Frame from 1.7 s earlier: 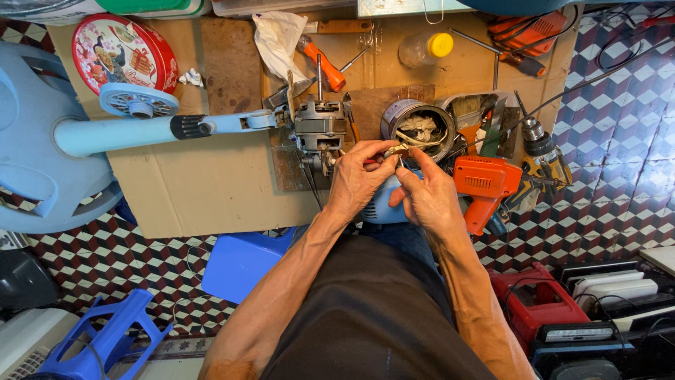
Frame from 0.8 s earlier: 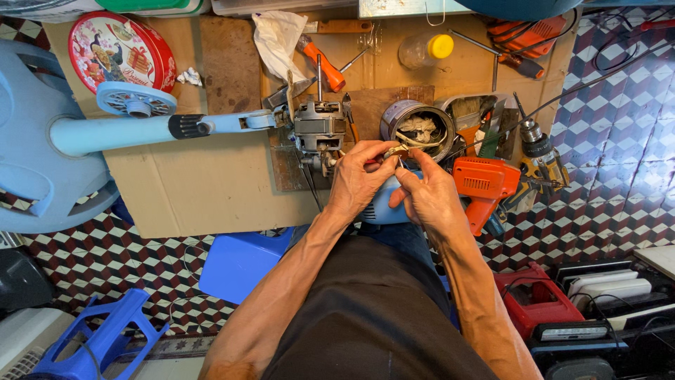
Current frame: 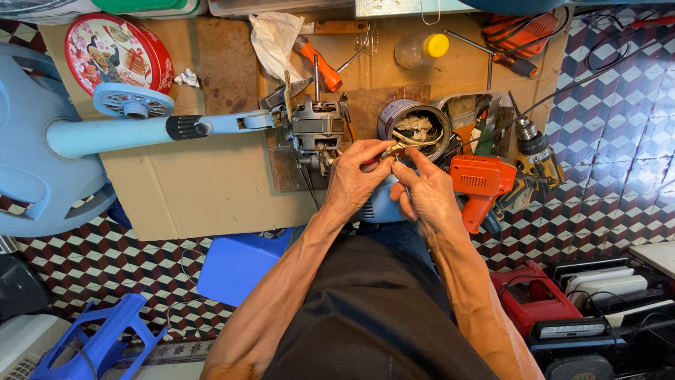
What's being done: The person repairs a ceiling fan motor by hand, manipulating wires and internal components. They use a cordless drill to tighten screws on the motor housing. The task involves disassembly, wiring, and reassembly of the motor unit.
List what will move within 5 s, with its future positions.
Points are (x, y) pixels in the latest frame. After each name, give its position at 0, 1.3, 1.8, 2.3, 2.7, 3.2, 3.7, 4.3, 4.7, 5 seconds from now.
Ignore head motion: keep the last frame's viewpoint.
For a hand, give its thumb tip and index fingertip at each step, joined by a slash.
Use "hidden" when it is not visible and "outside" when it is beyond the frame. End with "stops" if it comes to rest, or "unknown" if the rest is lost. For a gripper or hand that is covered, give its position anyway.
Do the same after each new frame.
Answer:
light blue plastic motor cover: (382, 205) (382, 205) (382, 205) (382, 205) (382, 205) (382, 205) (382, 205) (391, 206) (406, 222) (415, 229)
cream motor wires with connector: (392, 150) (394, 153) (404, 148) (407, 151) (407, 150) (413, 152) (416, 158) (406, 176) stops
length of thin solder wire: (399, 161) (414, 196) (425, 142) (422, 139) (427, 139) (419, 138) (459, 144) stops
left hand: (392, 162)/(392, 142) (393, 160)/(393, 141) (401, 156)/(396, 141) (400, 154)/(397, 142) (401, 153)/(396, 140) (404, 160)/(399, 137) (400, 163)/(392, 132) (348, 204)/(339, 183) (393, 202)/(379, 181) (385, 196)/(376, 179)
right hand: (398, 164)/(407, 148) (399, 160)/(390, 150) (447, 157)/(440, 139) (444, 138)/(444, 129) (453, 127)/(455, 122) (431, 105)/(432, 97) (513, 162)/(523, 139) (416, 215)/(418, 215) (392, 231)/(402, 233) (369, 235)/(384, 241)

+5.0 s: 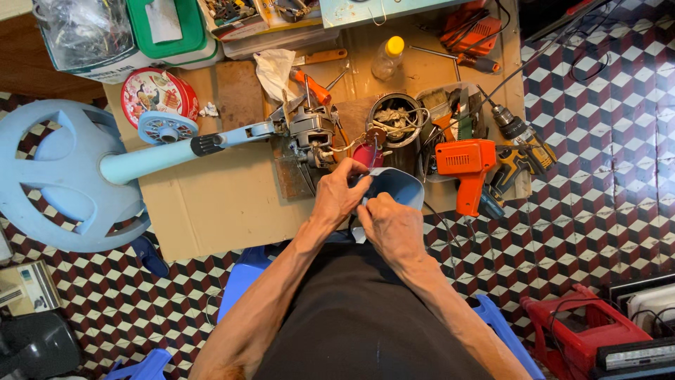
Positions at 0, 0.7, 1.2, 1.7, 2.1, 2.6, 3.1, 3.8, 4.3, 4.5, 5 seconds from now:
light blue plastic motor cover: (393, 191) (382, 191) (384, 195) (385, 198) (386, 198) (380, 218) stops
cream motor wires with connector: (374, 135) (374, 135) (374, 135) (374, 135) (374, 135) (374, 135) (370, 163) (368, 152) (374, 157) (376, 159) (380, 161)
left hand: (370, 177)/(363, 167) (309, 185)/(309, 183) (311, 162)/(320, 164) (302, 161)/(321, 168) (293, 170)/(309, 180) (264, 162)/(270, 165) (232, 146)/(243, 148) (273, 143)/(279, 147) (331, 154)/(301, 151) (330, 156)/(305, 149) (332, 181)/(299, 165)
right hand: (358, 209)/(373, 214) (358, 203)/(373, 208) (368, 205)/(381, 207) (376, 202)/(385, 210) (377, 201)/(387, 215) (390, 164)/(408, 154) (386, 183)/(387, 189) (379, 180)/(380, 186) (377, 183)/(384, 191) (379, 184)/(386, 192) (383, 187)/(387, 193)

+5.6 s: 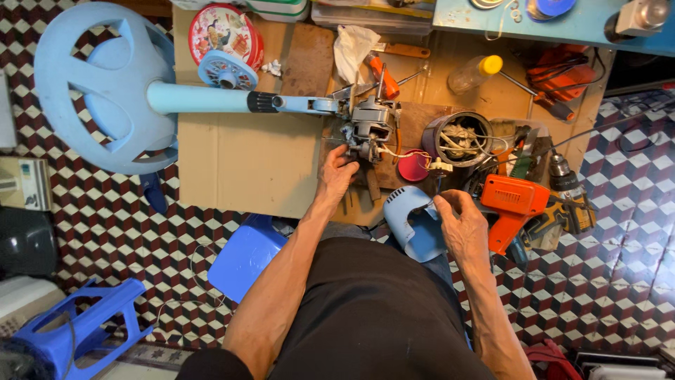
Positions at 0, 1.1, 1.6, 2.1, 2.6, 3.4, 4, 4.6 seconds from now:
blue solder spool: (551, 7) (551, 7) (551, 7) (551, 7) (551, 7) (510, 15) (485, 32) (486, 41)
cream motor wires with connector: (441, 166) (428, 172) stops
left hand: (354, 165)/(343, 147) (337, 174)/(325, 160) (262, 146)/(253, 135) (387, 109)/(389, 90) (508, 75)/(510, 51) (525, 37)/(516, 12) (536, 34)/(527, 3) (525, 47)/(512, 11)
right hand: (438, 198)/(443, 195) (471, 171)/(474, 163) (421, 174)/(424, 164) (498, 133)/(502, 124) (633, 65)/(632, 60) outside (584, 0)/outside outside

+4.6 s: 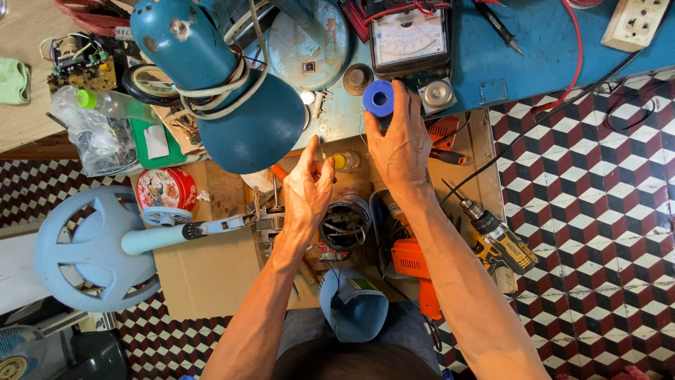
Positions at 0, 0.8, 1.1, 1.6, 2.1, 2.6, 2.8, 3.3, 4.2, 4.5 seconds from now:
round light blue vented motor plate: (167, 216) (167, 216) (167, 216) (162, 227) (164, 211) (150, 207) (151, 211) (190, 230) (150, 199) (142, 194)
left hand: (330, 162)/(313, 136) (264, 228)/(257, 205) (156, 268)/(149, 259) (122, 242)/(114, 232) (130, 243)/(133, 237) (118, 234)/(131, 227) (122, 236)/(134, 230) (161, 254)/(176, 247) (140, 216)/(147, 212) (131, 217)/(132, 211)
right hand: (366, 111)/(395, 75) (305, 220)/(311, 184) (209, 273)/(205, 241) (124, 279)/(134, 255) (141, 266)/(147, 248) (152, 266)/(161, 247) (152, 266)/(161, 247) (154, 278)/(165, 260) (175, 292)/(185, 277) (207, 306)/(221, 288)

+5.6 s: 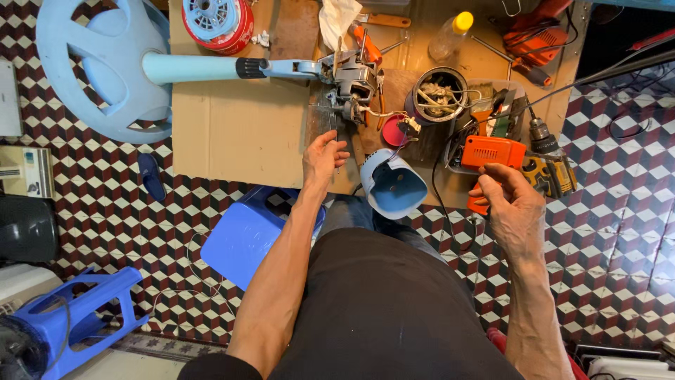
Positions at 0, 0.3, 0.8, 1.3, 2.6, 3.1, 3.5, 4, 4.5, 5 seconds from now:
left hand: (333, 141)/(334, 131) (327, 123)/(328, 118) (324, 97)/(323, 88) (463, 68)/(454, 49) outside outside unknown
right hand: (486, 176)/(484, 165) (491, 181)/(490, 168) (538, 151)/(540, 138) outside outside outside outside outside outside outside

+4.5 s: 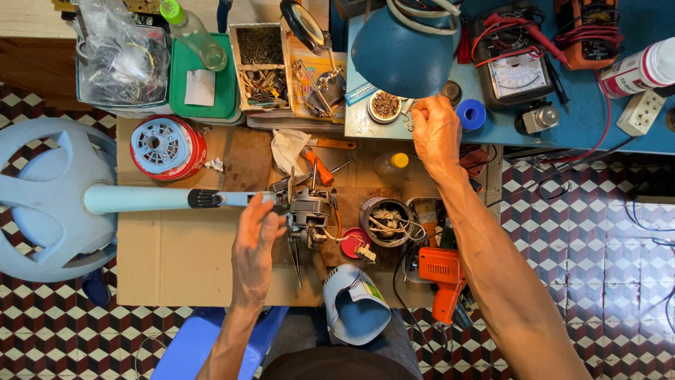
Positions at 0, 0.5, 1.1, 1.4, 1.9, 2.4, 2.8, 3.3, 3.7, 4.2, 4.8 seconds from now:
tiny metal fastener: (413, 108) (414, 148) (370, 229) (359, 251) (353, 278) (293, 276) hidden hidden hidden hidden (276, 238)
flat metal file: hidden hidden hidden hidden hidden (285, 183) (285, 183) (283, 184) (272, 185) stops
left hand: (270, 214)/(261, 189) (360, 194)/(361, 173) (359, 238)/(365, 228) (351, 258)/(355, 249) (344, 295)/(350, 275) (283, 280)/(292, 272) (235, 214)/(242, 212) (285, 164)/(288, 169) (260, 191)/(265, 193) (257, 234)/(262, 234) (266, 238)/(274, 236)
right hand: (415, 108)/(417, 107) (424, 147)/(414, 153) (380, 231)/(371, 235) (368, 251)/(361, 256) (362, 285)/(355, 282) (303, 278)/(299, 276) (275, 264)/(280, 258) (277, 268)/(281, 265) (275, 263)/(277, 261) (283, 250)/(285, 249) (283, 244)/(282, 244)

